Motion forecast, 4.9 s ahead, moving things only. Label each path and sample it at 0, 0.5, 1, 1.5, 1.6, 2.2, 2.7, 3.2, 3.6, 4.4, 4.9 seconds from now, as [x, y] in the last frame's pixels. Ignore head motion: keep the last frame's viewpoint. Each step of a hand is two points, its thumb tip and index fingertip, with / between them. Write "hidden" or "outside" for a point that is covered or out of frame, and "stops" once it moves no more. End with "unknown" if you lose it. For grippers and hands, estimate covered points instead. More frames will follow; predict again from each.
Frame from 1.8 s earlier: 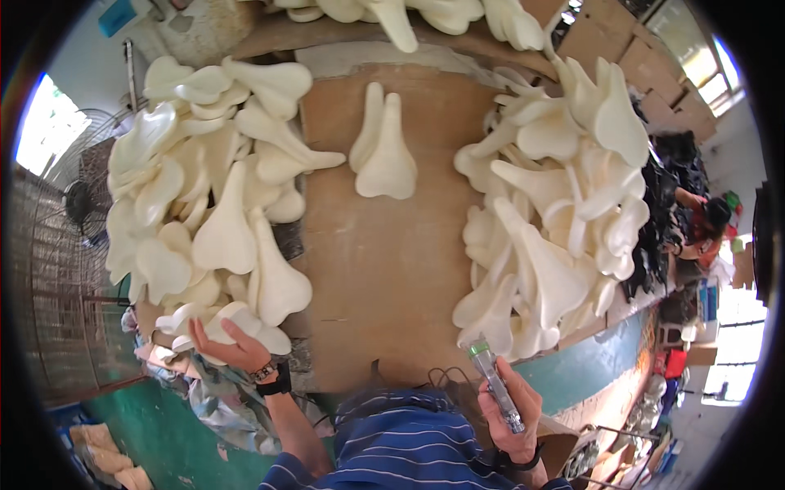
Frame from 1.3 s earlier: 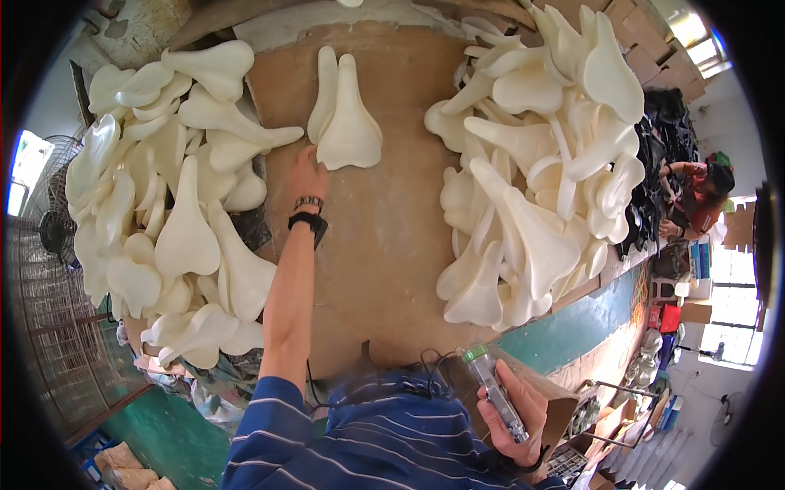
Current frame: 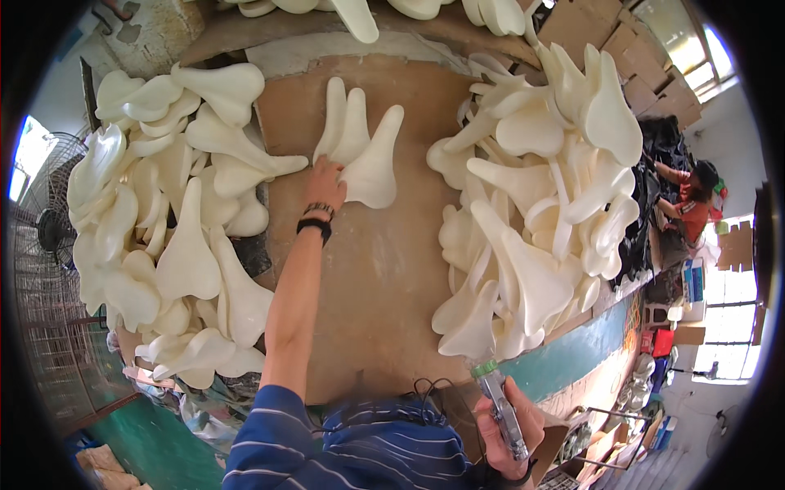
metal spray gun: [500, 408] [472, 390] [484, 376] [493, 389] [493, 397] [481, 385] [360, 301] [321, 275] [293, 256] stops
white foam saddle pad: [374, 169] [342, 236] [386, 163] [239, 268] [227, 276] [192, 264] [169, 336] [212, 353] [160, 330] hidden hidden
white foam saddle pad: [352, 135] [346, 157] [362, 129] [185, 255] [172, 268] [134, 280] [120, 349] [180, 354] [140, 331] hidden hidden
left hand: [339, 181]/[337, 168] [317, 262]/[309, 249] [347, 180]/[342, 168] [228, 316]/[214, 307] [214, 317]/[202, 311] [186, 315]/[173, 314] [187, 377]/[176, 373] [233, 396]/[215, 388] [186, 353]/[162, 349] [348, 439]/[331, 432] [378, 440]/[360, 433]
right hand: [481, 416]/[509, 377] [464, 400]/[477, 364] [467, 389]/[485, 354] [472, 398]/[496, 363] [475, 407]/[497, 370] [468, 400]/[483, 362] [351, 322]/[357, 281] [330, 324]/[327, 302] [407, 344]/[404, 330] [408, 365]/[398, 354] [427, 358]/[414, 350]

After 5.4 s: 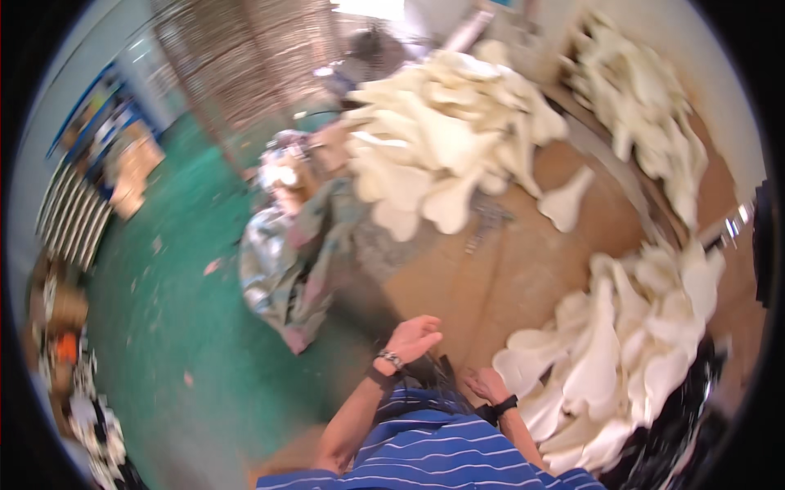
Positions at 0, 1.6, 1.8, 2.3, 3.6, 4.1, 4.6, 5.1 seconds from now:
white foam saddle pad: hidden [598, 459] [598, 459] [598, 459] [598, 459] [598, 459] [606, 454] [627, 458]
left hand: [439, 336]/[435, 322] [432, 303]/[430, 296] [436, 306]/[434, 295] [437, 303]/[434, 296] [430, 312]/[430, 303] [425, 313]/[421, 302] [411, 345]/[404, 337] [485, 340]/[485, 331]
right hand: [466, 380]/[470, 375] [455, 460]/[449, 463] outside outside [485, 453]/[485, 453] [527, 473]/[525, 473] [593, 460]/[597, 461] [613, 480]/[629, 475]

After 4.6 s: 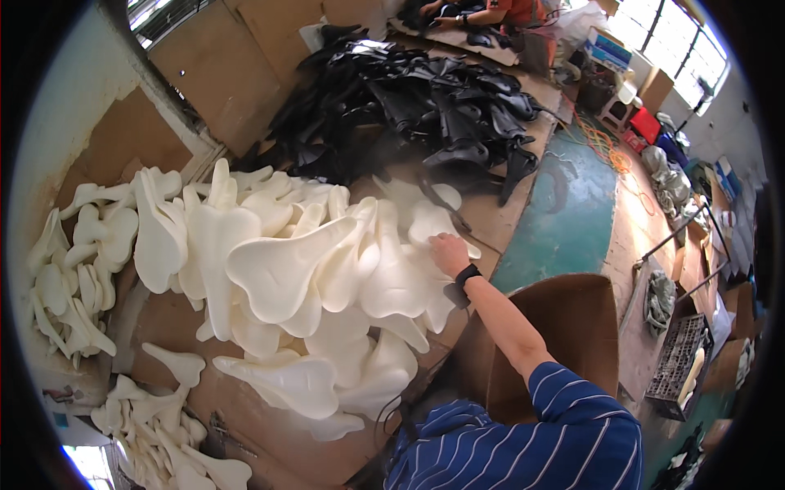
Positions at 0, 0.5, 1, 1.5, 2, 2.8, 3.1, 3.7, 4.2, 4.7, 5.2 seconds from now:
white foam saddle pad: [426, 220] [396, 298] [342, 359] hidden hidden hidden hidden hidden hidden hidden hidden
black plastic saddle shell: [444, 206] [444, 206] [444, 206] [444, 206] [421, 217] [476, 219] stops
white foam saddle pad: hidden hidden hidden [379, 368] [379, 368] [377, 362] [371, 357] [296, 395] [265, 412] [287, 396] [287, 396]
left hand: [347, 487]/[343, 489] [308, 468]/[302, 465] [326, 413]/[307, 398] [305, 427]/[292, 419] [320, 430]/[310, 425] [378, 419]/[361, 407] [386, 410]/[367, 396] [298, 424]/[289, 420] [267, 443]/[274, 431] [283, 427]/[253, 421] [144, 295]/[145, 292]
right hand: [432, 250]/[433, 242] [425, 344]/[416, 321] [371, 389]/[354, 380] [418, 297]/[415, 286] [450, 225]/[445, 207] [472, 246]/[488, 227] [447, 242]/[456, 222] [459, 247]/[462, 229] [453, 308]/[452, 289] [413, 306]/[410, 284] [389, 271]/[381, 248]

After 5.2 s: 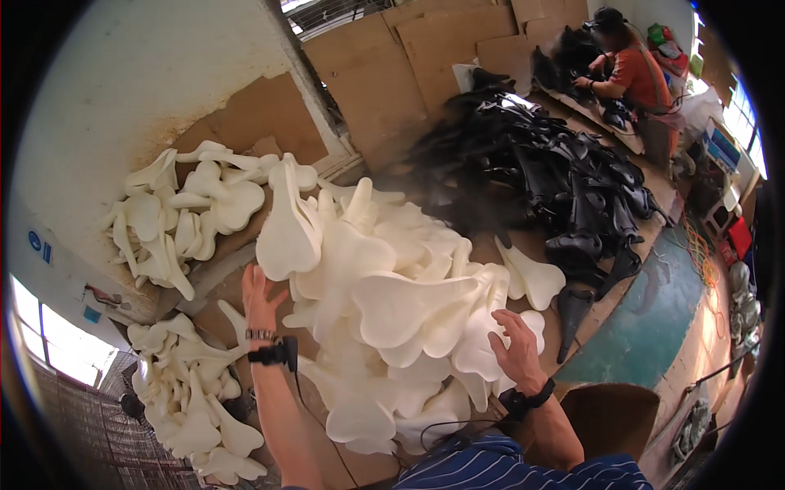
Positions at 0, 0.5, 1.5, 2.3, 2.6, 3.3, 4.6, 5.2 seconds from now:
stack of white foam saddle pads: [288, 230] [295, 225] [275, 275] [346, 236] [365, 241] [406, 256] [411, 266] [410, 244]
left hand: [257, 270]/[254, 264] [272, 248]/[283, 247] [269, 323]/[264, 309] [302, 264]/[280, 238] [336, 290]/[303, 262] [379, 321]/[353, 288] [378, 318]/[358, 288] [379, 304]/[355, 278]
right hand: [494, 336]/[496, 315] [374, 247]/[385, 214] [389, 284]/[384, 266] [441, 285]/[447, 269] [433, 276]/[436, 264] [428, 278]/[433, 265] [559, 236]/[572, 252] [577, 395]/[571, 392]

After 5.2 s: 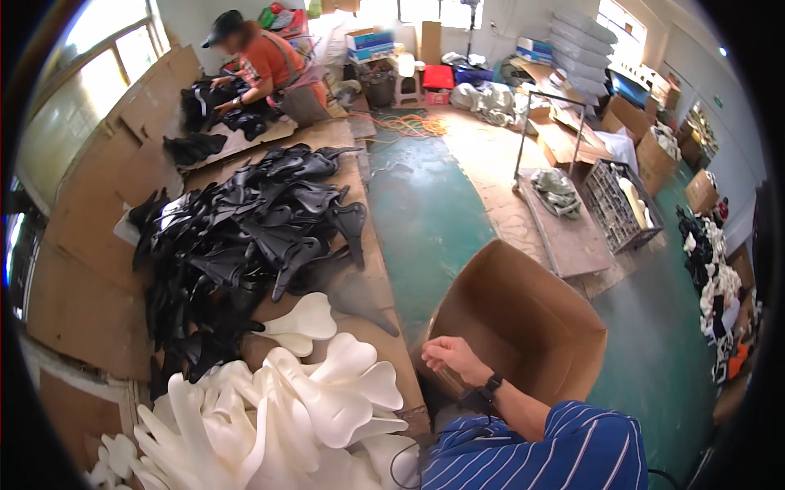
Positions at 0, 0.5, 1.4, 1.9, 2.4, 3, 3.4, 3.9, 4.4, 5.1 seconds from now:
large open cardboard box: [515, 328] [515, 328] [507, 322] [510, 322] [505, 319] [498, 311] stops
stack of white foam saddle pads: [196, 441] [205, 447] hidden hidden hidden [226, 480] [258, 472] [256, 479] [238, 456] [256, 449]
left hand: [243, 489]/outside [228, 488]/[190, 486] outside unknown
right hand: [428, 347]/[423, 350] [406, 360]/[410, 343] [439, 382]/[438, 375] [483, 392]/[484, 388] [463, 397]/[466, 392] [324, 470]/[306, 429] [298, 473]/[286, 438] [305, 481]/[286, 442] [274, 419]/[267, 396] [267, 399]/[268, 394]

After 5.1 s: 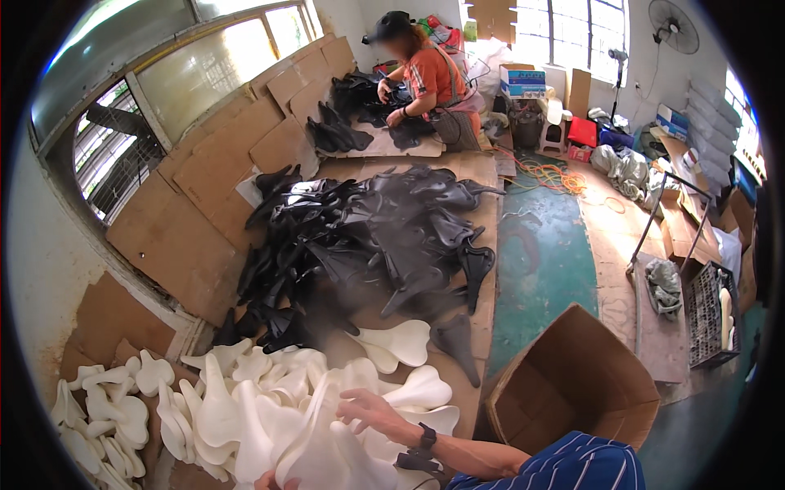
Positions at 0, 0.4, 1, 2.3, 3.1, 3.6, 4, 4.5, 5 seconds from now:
stack of white foam saddle pads: [307, 441] [304, 445] [311, 449] [348, 448] [343, 463] [364, 469] [392, 457] [414, 479] [555, 431]
left hand: [291, 476]/[272, 471] [298, 480]/[276, 475] [307, 486]/[283, 485] [352, 486]/[328, 457] outside/[318, 471] outside outside/[380, 486] outside outside
right hand: [343, 406]/[342, 398] [326, 427]/[323, 412] [330, 459]/[331, 439] [366, 477]/[366, 454] [368, 485]/[368, 459] [395, 488]/[385, 459] [427, 462]/[409, 453] outside/[439, 469] [587, 462]/[580, 425]

